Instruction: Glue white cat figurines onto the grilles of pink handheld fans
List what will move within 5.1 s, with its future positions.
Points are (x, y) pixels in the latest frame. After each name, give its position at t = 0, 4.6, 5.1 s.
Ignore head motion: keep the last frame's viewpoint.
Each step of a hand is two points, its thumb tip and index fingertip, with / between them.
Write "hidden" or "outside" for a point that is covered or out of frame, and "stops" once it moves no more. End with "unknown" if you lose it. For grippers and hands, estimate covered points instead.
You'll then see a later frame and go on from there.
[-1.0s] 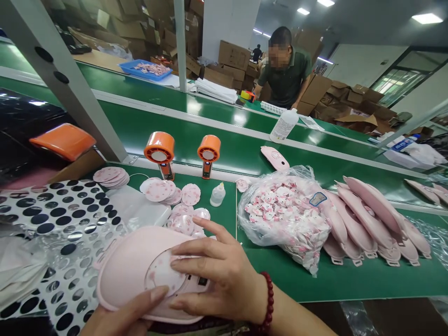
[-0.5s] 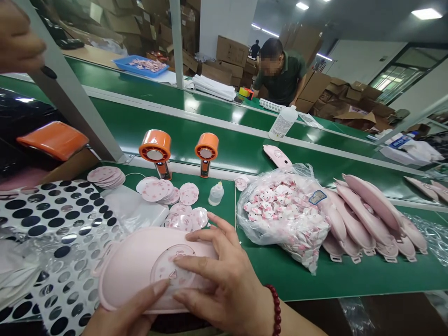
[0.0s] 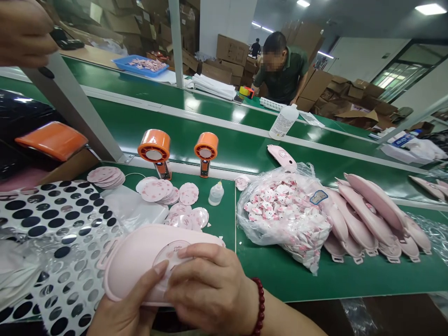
right hand: (178, 300)/(170, 319) (250, 198)/(249, 202) (167, 266)/(167, 259)

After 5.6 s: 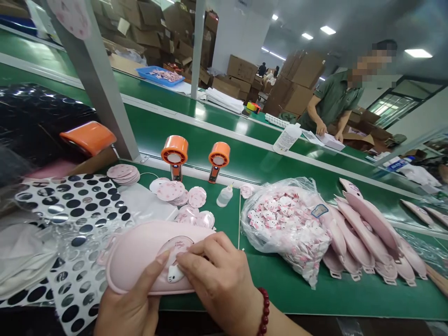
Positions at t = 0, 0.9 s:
white cat figurine: (175, 273) (174, 260)
right hand: (186, 260)/(176, 260) (176, 270)/(178, 260)

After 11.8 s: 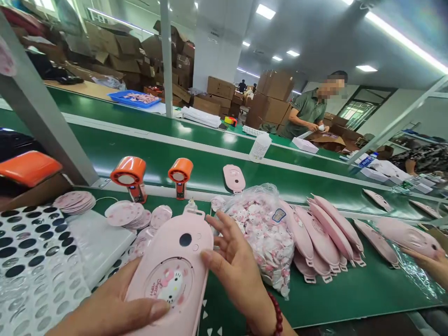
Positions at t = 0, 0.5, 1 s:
pink oval plastic casing: (170, 275) (147, 276) (101, 301)
white cat figurine: (171, 288) (164, 265) (121, 296)
right hand: (199, 255)/(215, 213) (190, 259)/(201, 227) (152, 284)/(188, 231)

